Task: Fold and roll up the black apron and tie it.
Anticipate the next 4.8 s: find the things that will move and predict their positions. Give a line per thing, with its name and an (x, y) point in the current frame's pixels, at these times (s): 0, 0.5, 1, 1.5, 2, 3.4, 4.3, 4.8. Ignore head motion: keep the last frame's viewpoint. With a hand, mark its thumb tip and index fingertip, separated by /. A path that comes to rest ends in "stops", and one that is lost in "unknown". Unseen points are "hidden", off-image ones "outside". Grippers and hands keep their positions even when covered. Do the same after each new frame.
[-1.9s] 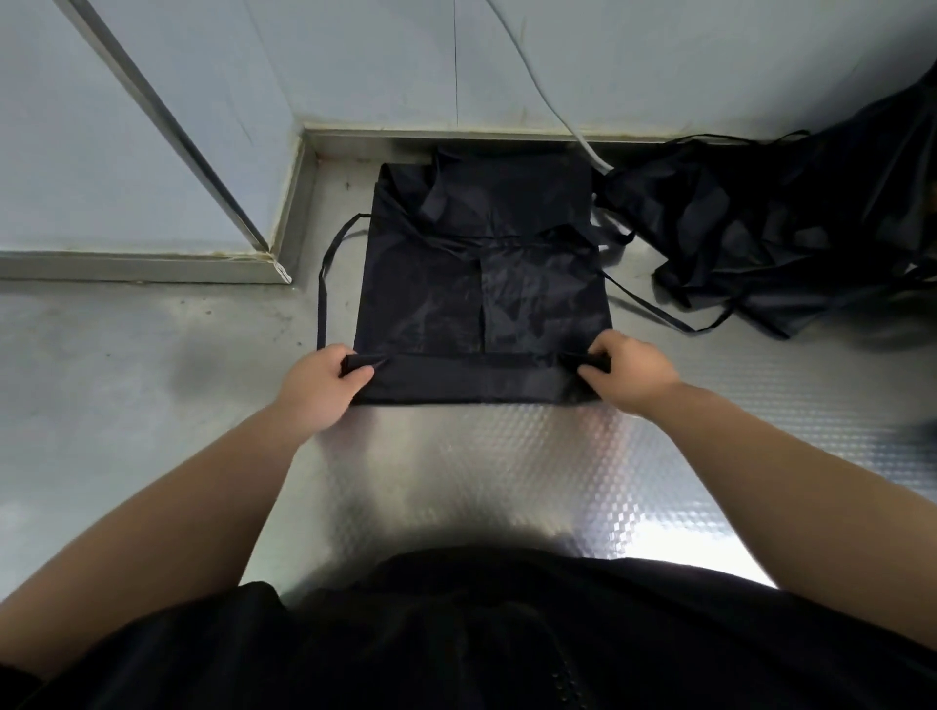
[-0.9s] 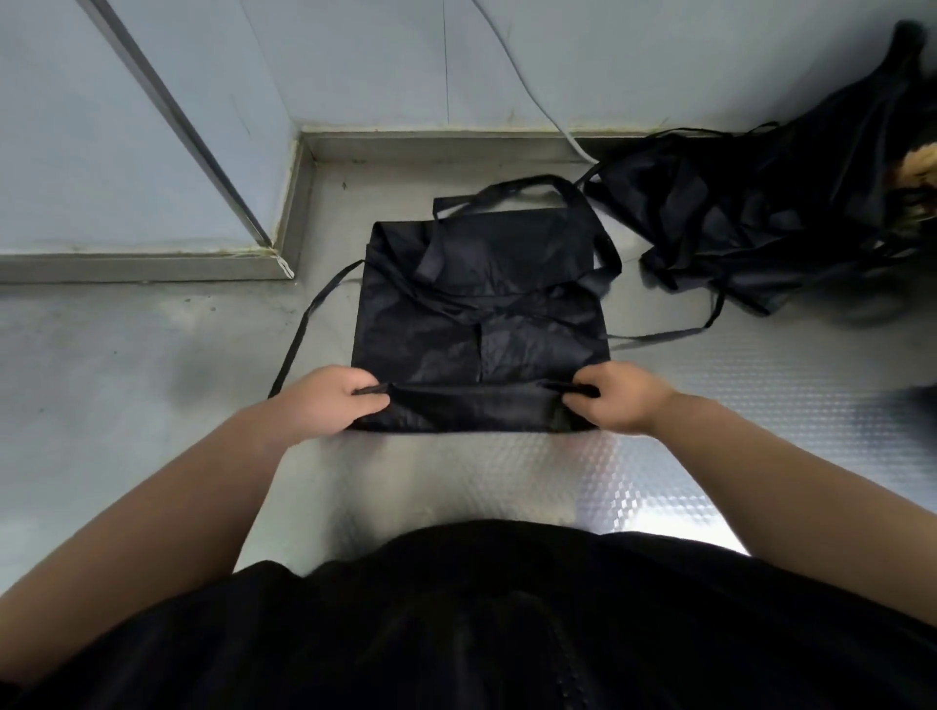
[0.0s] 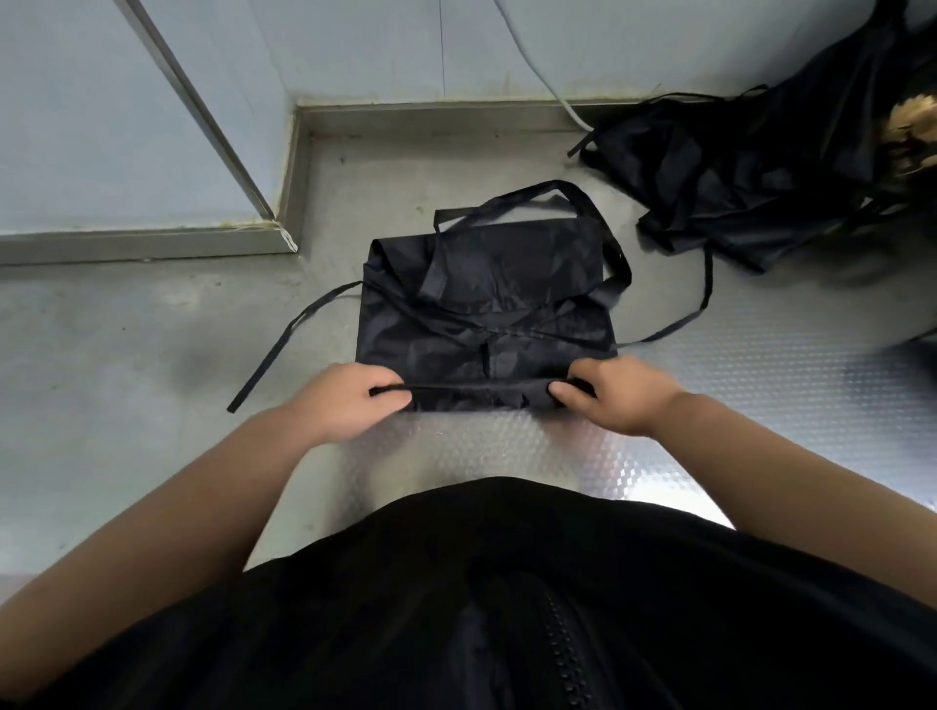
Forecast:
black apron with gold cooking print: (486, 316) (483, 327) (483, 330) (481, 330) (481, 338) (486, 374) (478, 331) (477, 321)
left hand: (409, 395)/(406, 398) (388, 368)/(365, 373) (405, 376)/(444, 342) (346, 367)/(329, 353) (418, 407)/(418, 370) (413, 288)/(403, 299) (357, 365)/(366, 344) (351, 312)/(358, 310)
right hand: (550, 384)/(575, 392) (567, 369)/(582, 369) (561, 373)/(538, 326) (560, 377)/(568, 355) (563, 393)/(607, 378) (598, 242)/(599, 244) (535, 356)/(533, 331) (444, 361)/(453, 340)

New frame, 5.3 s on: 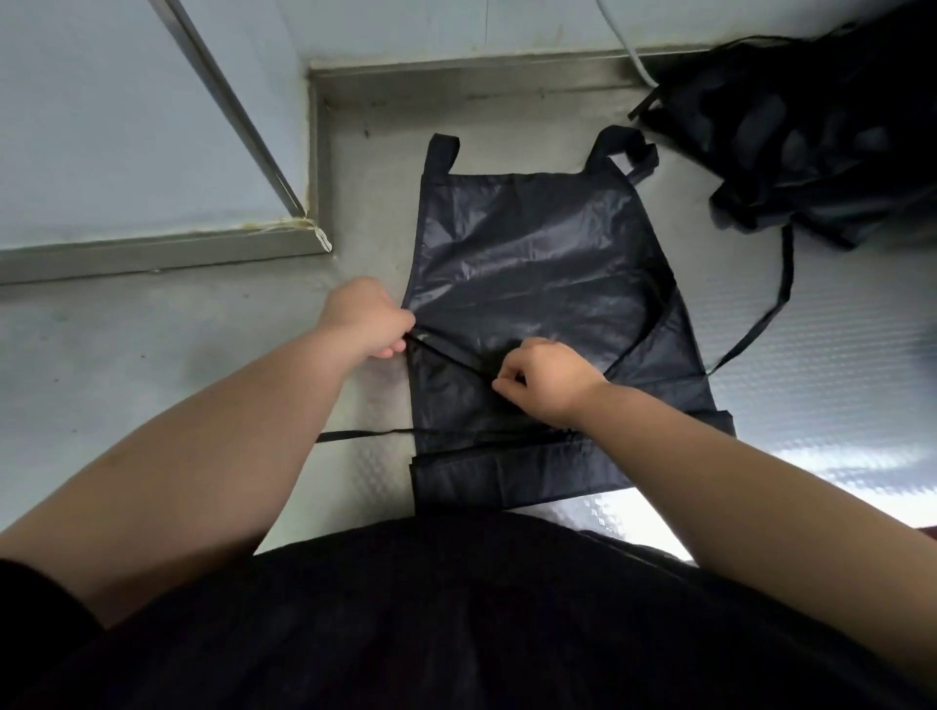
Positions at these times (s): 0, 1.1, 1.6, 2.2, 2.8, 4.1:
black apron with gold cooking print: (549, 325) (561, 334) (566, 331) (547, 305) (549, 298) (549, 282)
left hand: (398, 318)/(401, 324) (517, 457)/(518, 443) (491, 453)/(498, 432) (467, 387)/(434, 413) (503, 404)/(475, 365) (520, 405)/(486, 341)
right hand: (491, 376)/(501, 381) (623, 447)/(603, 421) (639, 448)/(629, 422) (633, 367)/(645, 355) (635, 363)/(628, 345) (611, 375)/(609, 317)

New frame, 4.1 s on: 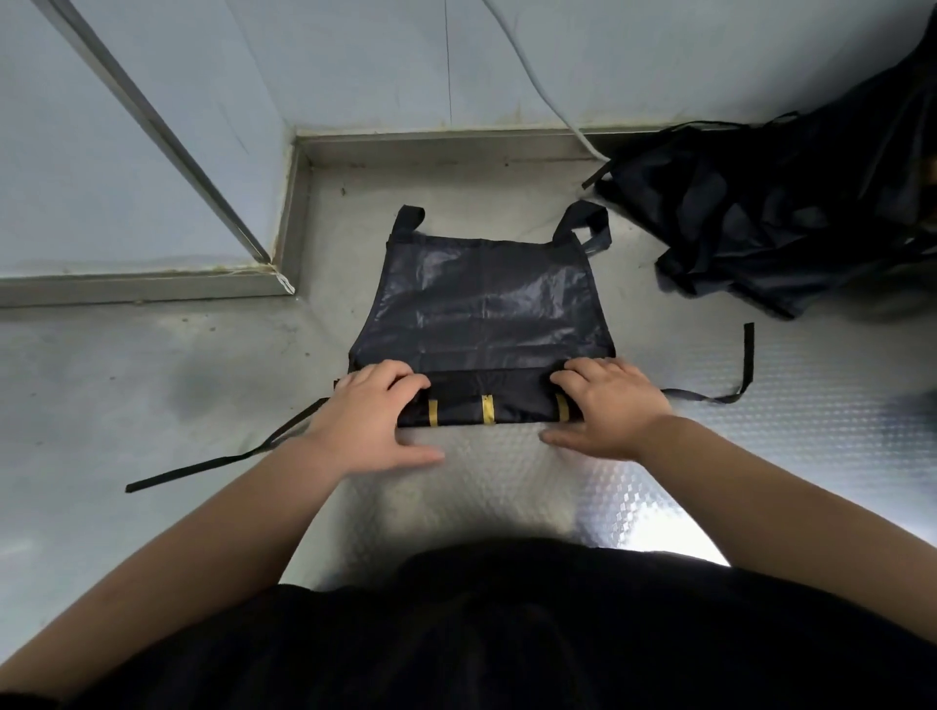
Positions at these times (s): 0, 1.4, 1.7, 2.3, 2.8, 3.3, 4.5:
black apron with gold cooking print: (486, 334) (492, 375) (492, 374) (488, 411) (493, 406) (492, 403) (476, 414)
left hand: (444, 450)/(428, 385) (397, 399)/(371, 388) (425, 423)/(429, 400) (440, 440)/(434, 381) (446, 433)/(438, 433) (463, 471)/(449, 391) (381, 402)/(308, 422)
right hand: (540, 426)/(547, 369) (589, 400)/(590, 385) (551, 416)/(554, 386) (542, 475)/(553, 417) (552, 427)/(575, 414) (538, 453)/(538, 388) (522, 417)/(521, 385)

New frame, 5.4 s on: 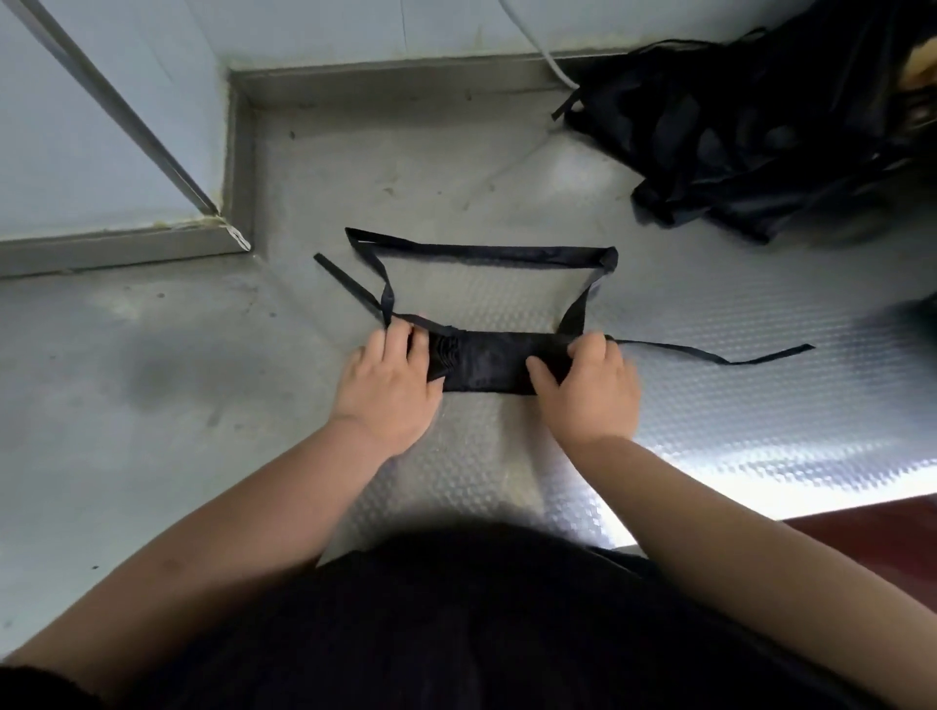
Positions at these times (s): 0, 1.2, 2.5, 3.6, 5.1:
black apron with gold cooking print: (490, 360) (468, 366) (469, 371) (466, 364) (460, 372)
left hand: (433, 381)/(408, 342) (442, 370)/(457, 346) (460, 341)/(468, 358) (436, 337)/(447, 335) (391, 357)/(380, 317)
right hand: (535, 354)/(573, 349) (506, 367)/(499, 316) (473, 338)/(458, 355) (490, 351)/(529, 355) (523, 389)/(510, 375)

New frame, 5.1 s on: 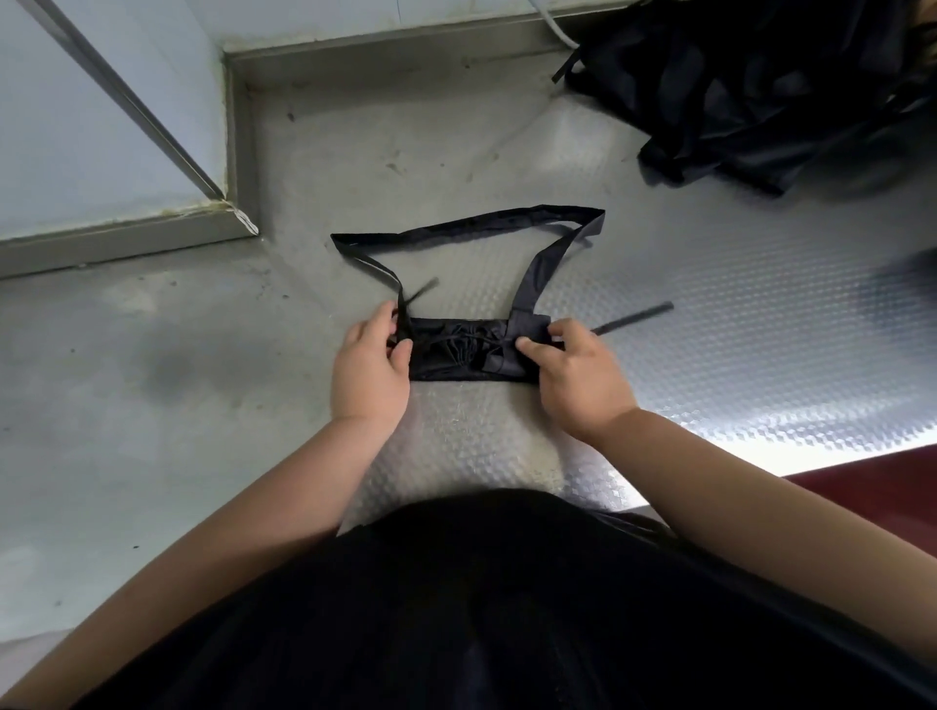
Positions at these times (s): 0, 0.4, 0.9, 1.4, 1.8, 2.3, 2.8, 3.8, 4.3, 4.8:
black apron with gold cooking print: (473, 348) (478, 345) (474, 344) (449, 269) (454, 249) (448, 263) (460, 257) (472, 268) (478, 284) (475, 314)
left hand: (403, 338)/(388, 299) (409, 339)/(398, 329) (401, 334)/(367, 315) (356, 279)/(307, 266) (357, 258)/(373, 256) (386, 241)/(366, 264) (440, 256)/(368, 257) (433, 222)/(405, 258) (457, 275)/(437, 283) (464, 294)/(462, 298)
right hand: (536, 359)/(522, 348) (528, 332)/(532, 338) (542, 342)/(532, 337) (513, 276)/(521, 272) (512, 224)/(508, 242) (501, 243)/(496, 249) (487, 221)/(505, 250) (471, 262)/(527, 260) (489, 272)/(514, 293) (477, 306)/(515, 328)

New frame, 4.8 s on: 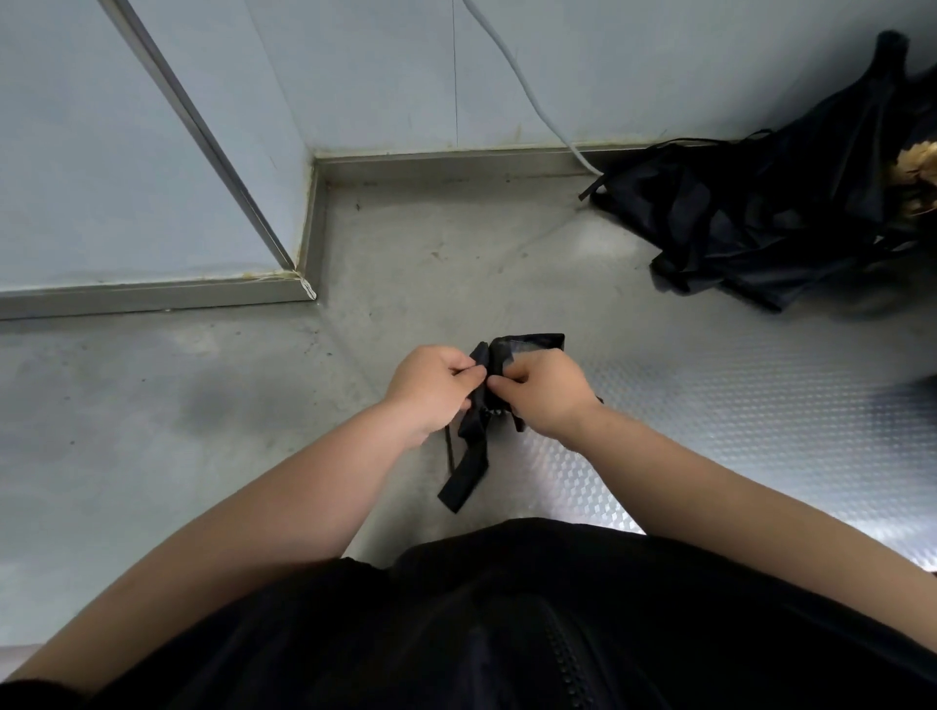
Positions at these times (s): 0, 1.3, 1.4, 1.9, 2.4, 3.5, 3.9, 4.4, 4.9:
left hand: (483, 367)/(481, 370) (468, 364)/(478, 353) (466, 365)/(482, 358) (466, 364)/(471, 350) (472, 362)/(475, 361) (470, 349)/(468, 358) (470, 340)/(467, 355) (472, 332)/(468, 352) (445, 359)/(451, 361)
right hand: (493, 379)/(524, 403) (481, 368)/(493, 397) (484, 352)/(506, 380) (479, 363)/(468, 376) (464, 356)/(481, 394) (496, 370)/(476, 371) (486, 345)/(477, 347) (496, 332)/(486, 343) (534, 325)/(520, 349)

